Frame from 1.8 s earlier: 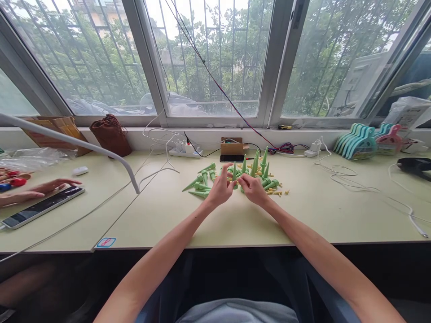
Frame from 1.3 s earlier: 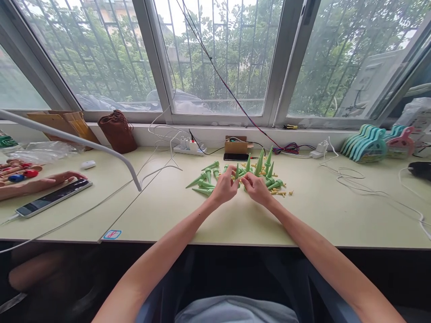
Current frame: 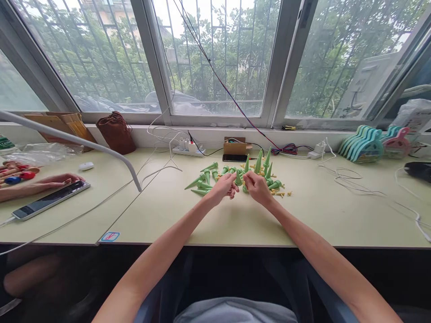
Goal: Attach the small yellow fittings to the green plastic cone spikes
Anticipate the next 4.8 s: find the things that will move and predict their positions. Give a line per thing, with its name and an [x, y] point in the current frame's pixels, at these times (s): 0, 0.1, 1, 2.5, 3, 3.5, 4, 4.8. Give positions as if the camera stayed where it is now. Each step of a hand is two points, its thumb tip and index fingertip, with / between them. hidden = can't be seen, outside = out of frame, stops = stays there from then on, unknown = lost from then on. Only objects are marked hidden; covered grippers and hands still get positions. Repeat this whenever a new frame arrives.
green plastic cone spike: [238, 179] [239, 179] [243, 187] [242, 178] [239, 182] [239, 179] [240, 184] [239, 176]
left hand: [239, 172]/[236, 180] [239, 172]/[236, 180] [243, 184]/[240, 176] [244, 185]/[239, 185] [238, 173]/[236, 177] [238, 173]/[235, 178] [242, 178]/[236, 177] [241, 185]/[238, 178]

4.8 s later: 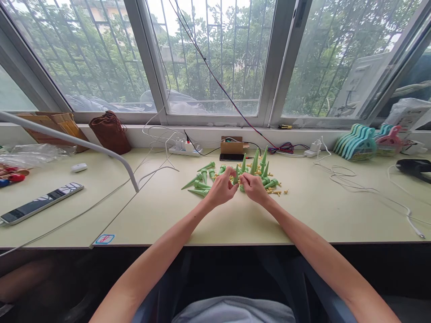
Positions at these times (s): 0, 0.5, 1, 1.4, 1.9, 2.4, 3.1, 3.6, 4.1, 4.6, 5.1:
left hand: [238, 185]/[235, 178] [232, 169]/[228, 175] [236, 171]/[233, 180] [237, 172]/[233, 180] [239, 173]/[235, 179] [242, 178]/[234, 176] [239, 186]/[238, 180] [238, 186]/[240, 180] [238, 186]/[241, 182] [239, 185]/[240, 182] [236, 170]/[233, 174]

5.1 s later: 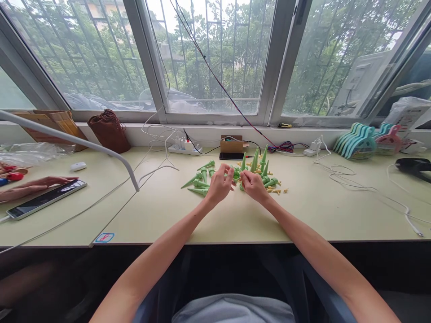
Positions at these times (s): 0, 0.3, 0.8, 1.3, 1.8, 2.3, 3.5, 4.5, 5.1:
left hand: [236, 169]/[233, 173] [234, 168]/[232, 177] [239, 173]/[234, 175] [240, 182]/[235, 171] [240, 183]/[237, 173] [238, 182]/[235, 177] [238, 182]/[236, 179] [235, 179]/[236, 172] [238, 173]/[235, 179]

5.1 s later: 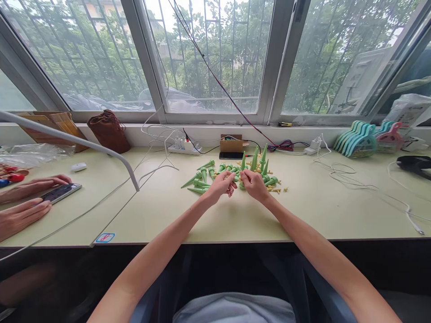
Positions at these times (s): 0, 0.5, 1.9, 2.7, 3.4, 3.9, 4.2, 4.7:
green plastic cone spike: [236, 179] [240, 188] [236, 176] [239, 181] [238, 173] stops
left hand: [238, 172]/[235, 178] [241, 178]/[235, 176] [233, 170]/[232, 175] [239, 175]/[234, 171] [238, 182]/[238, 170] [238, 183]/[239, 173] [239, 185]/[239, 173] [236, 187]/[239, 174]

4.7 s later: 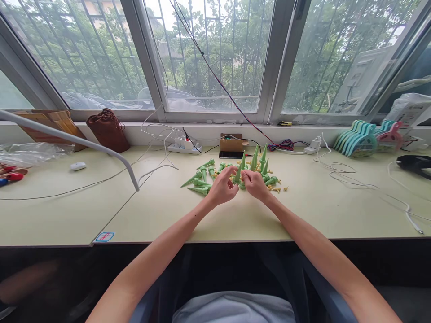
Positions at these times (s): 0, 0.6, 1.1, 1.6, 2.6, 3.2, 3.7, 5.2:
green plastic cone spike: [238, 175] [237, 177] [237, 177] [237, 175] [237, 177] [241, 186] [238, 181] [236, 176]
left hand: [236, 186]/[239, 173] [236, 186]/[240, 177] [236, 181]/[240, 176] [235, 172]/[235, 176] [238, 171]/[235, 179] [241, 177]/[235, 175] [240, 179]/[238, 177] [235, 169]/[237, 188]

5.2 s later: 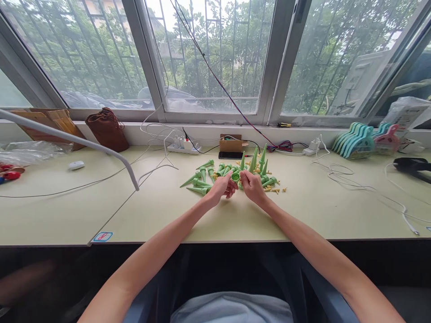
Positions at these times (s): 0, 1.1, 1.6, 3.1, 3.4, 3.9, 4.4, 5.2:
left hand: [234, 170]/[236, 188] [230, 176]/[231, 189] [229, 174]/[231, 188] [239, 183]/[234, 186] [238, 183]/[236, 184] [237, 183]/[236, 182] [237, 183]/[237, 181] [231, 174]/[232, 176]
right hand: [241, 173]/[244, 182] [238, 181]/[240, 188] [238, 183]/[237, 188] [240, 177]/[244, 184] [240, 177]/[244, 184] [239, 178]/[242, 185] [238, 175]/[243, 185] [242, 172]/[247, 180]

